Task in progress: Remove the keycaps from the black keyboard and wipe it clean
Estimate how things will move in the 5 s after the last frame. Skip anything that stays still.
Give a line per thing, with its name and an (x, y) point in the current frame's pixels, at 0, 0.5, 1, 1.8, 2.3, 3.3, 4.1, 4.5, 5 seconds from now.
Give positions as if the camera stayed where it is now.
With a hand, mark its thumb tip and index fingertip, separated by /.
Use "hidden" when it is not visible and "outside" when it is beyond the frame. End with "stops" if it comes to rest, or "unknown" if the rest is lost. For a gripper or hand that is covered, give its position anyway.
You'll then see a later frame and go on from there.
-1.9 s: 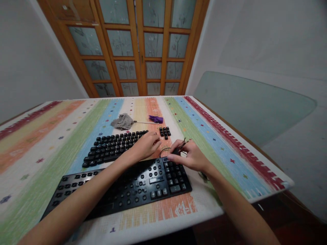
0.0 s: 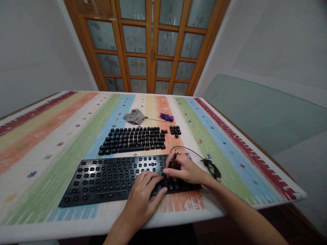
wire keycap puller with black handle: (173, 162) (179, 166) (182, 164) (188, 157) (188, 166) (186, 167) (182, 174) (177, 179) (173, 168)
black arrow keycap: (165, 178) (165, 172) (168, 170) (173, 138) stops
left hand: (164, 188)/(165, 180) (164, 178)/(163, 174) (167, 172)/(164, 165) (172, 140)/(175, 140) (174, 139)/(173, 139) (173, 140)/(173, 140) (168, 194)/(173, 184) (167, 193)/(172, 186) (169, 191)/(172, 185)
right hand: (162, 175)/(167, 171) (169, 176)/(169, 171) (173, 175)/(171, 169) (177, 164)/(179, 162) (177, 181)/(180, 174) (177, 182)/(178, 175) (173, 192)/(175, 183) (169, 196)/(173, 189) (164, 181)/(169, 177)

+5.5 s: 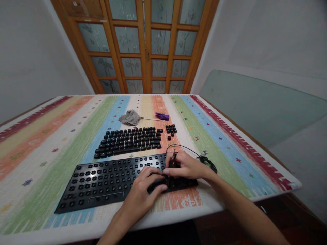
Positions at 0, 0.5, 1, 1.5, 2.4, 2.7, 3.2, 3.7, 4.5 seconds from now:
wire keycap puller with black handle: (173, 161) (176, 164) (197, 143) (209, 138) (199, 144) (185, 166) (184, 168) (186, 176) (180, 181)
black arrow keycap: (166, 176) (161, 173) (168, 142) (174, 137) stops
left hand: (164, 185)/(166, 181) (159, 178)/(162, 176) (167, 146)/(167, 144) (174, 139)/(174, 139) (172, 138)/(172, 139) (171, 146)/(171, 147) (172, 194)/(177, 183) (170, 189)/(173, 186) (170, 191)/(173, 185)
right hand: (164, 174)/(168, 170) (166, 173)/(168, 172) (182, 146)/(185, 147) (194, 136)/(197, 140) (184, 150)/(187, 151) (177, 184)/(178, 177) (178, 187)/(179, 180) (175, 188)/(178, 182) (169, 190)/(174, 186)

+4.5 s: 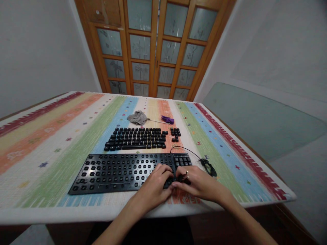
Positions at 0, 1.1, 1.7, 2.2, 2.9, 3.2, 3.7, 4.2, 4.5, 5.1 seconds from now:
wire keycap puller with black handle: (183, 178) (184, 169) (186, 170) (187, 159) (211, 144) (213, 145) (211, 146) (211, 146) (203, 150) (191, 151)
black arrow keycap: hidden hidden (176, 180) (176, 175) (182, 140) stops
left hand: (173, 187)/(176, 181) (175, 187)/(177, 181) (175, 186)/(176, 182) (176, 180)/(176, 176) (182, 142)/(181, 141) (182, 141)/(180, 141) (181, 141)/(178, 140) (181, 142)/(179, 140) (178, 140)/(179, 139) (172, 165)/(173, 162)
right hand: (173, 184)/(177, 182) (175, 177)/(177, 176) (178, 180)/(180, 179) (179, 167)/(181, 167) (202, 145)/(203, 148) (203, 146)/(204, 149) (202, 147)/(202, 150) (200, 148)/(201, 151) (193, 154)/(194, 154) (180, 156)/(181, 157)

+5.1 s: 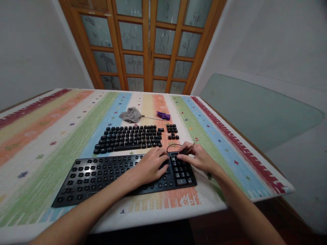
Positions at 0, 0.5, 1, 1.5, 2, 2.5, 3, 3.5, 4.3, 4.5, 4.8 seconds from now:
wire keycap puller with black handle: (188, 150) (180, 148) (177, 144) (175, 142) (181, 140) (184, 141) (182, 146) (182, 150) (183, 149) (184, 148) (187, 145)
black square keycap: (173, 159) hidden hidden hidden hidden (175, 157) (169, 158) (170, 157) (172, 156) (171, 154) (175, 142)
left hand: (169, 165)/(169, 162) (169, 169)/(171, 162) (169, 169)/(171, 162) (169, 169)/(171, 162) (169, 168)/(171, 161) (172, 162)/(175, 157) (169, 162)/(172, 157) (171, 159)/(168, 156) (170, 160)/(173, 156) (168, 157)/(171, 153) (167, 141)/(172, 140)
right hand: (177, 156)/(178, 156) (173, 155)/(173, 155) (171, 153)/(172, 153) (169, 151)/(172, 152) (174, 147)/(176, 148) (176, 146)/(177, 148) (175, 149)/(175, 151) (176, 155)/(175, 152) (177, 154)/(175, 151) (176, 152)/(175, 150) (178, 149)/(177, 148)

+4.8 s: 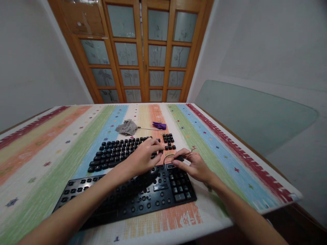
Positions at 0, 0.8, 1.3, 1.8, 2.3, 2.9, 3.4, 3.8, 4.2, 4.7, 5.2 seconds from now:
wire keycap puller with black handle: (182, 157) (200, 142) (193, 146) (186, 157) (183, 160) (183, 161) (180, 162) (180, 156) (181, 161) (180, 154) (182, 156)
black square keycap: (171, 154) (178, 134) stops
left hand: (162, 154)/(167, 152) (175, 135)/(180, 134) (176, 136)/(179, 133) (176, 145)/(180, 144) (171, 171)/(179, 168) (169, 172)/(179, 171) (170, 171)/(176, 171) (169, 172)/(176, 168) (169, 173)/(175, 170) stops
right hand: (173, 162)/(172, 161) (193, 142)/(194, 142) (185, 149)/(186, 153) (178, 166)/(178, 166) (176, 172)/(177, 167) (177, 172)/(176, 169) (174, 174)/(174, 171) (173, 163)/(174, 164) (173, 169)/(174, 167) (172, 161)/(174, 163) (174, 164)/(175, 164)

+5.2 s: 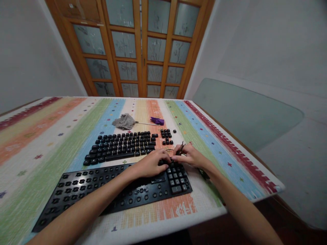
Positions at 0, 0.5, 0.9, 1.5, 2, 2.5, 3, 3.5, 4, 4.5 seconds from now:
wire keycap puller with black handle: (179, 150) (180, 153) (179, 150) (180, 157) (181, 151) (185, 148) (187, 148) (186, 145) (191, 144) (186, 150)
black square keycap: hidden hidden hidden (172, 160) (172, 160) (173, 159) (173, 158) (170, 151) (177, 129) (177, 129)
left hand: (168, 166)/(171, 166) (168, 167)/(172, 166) (167, 166)/(172, 166) (168, 166)/(172, 166) (168, 166)/(172, 165) (174, 166)/(177, 158) (176, 165)/(178, 154) (169, 153)/(173, 152) (176, 131)/(178, 129) (178, 131)/(179, 131)
right hand: (171, 158)/(173, 159) (173, 160)/(174, 161) (172, 157)/(171, 157) (175, 165)/(174, 166) (174, 157)/(175, 158) (179, 152)/(179, 153) (183, 155)/(180, 151) (180, 148)/(180, 147) (184, 149)/(184, 148) (180, 155)/(179, 153)

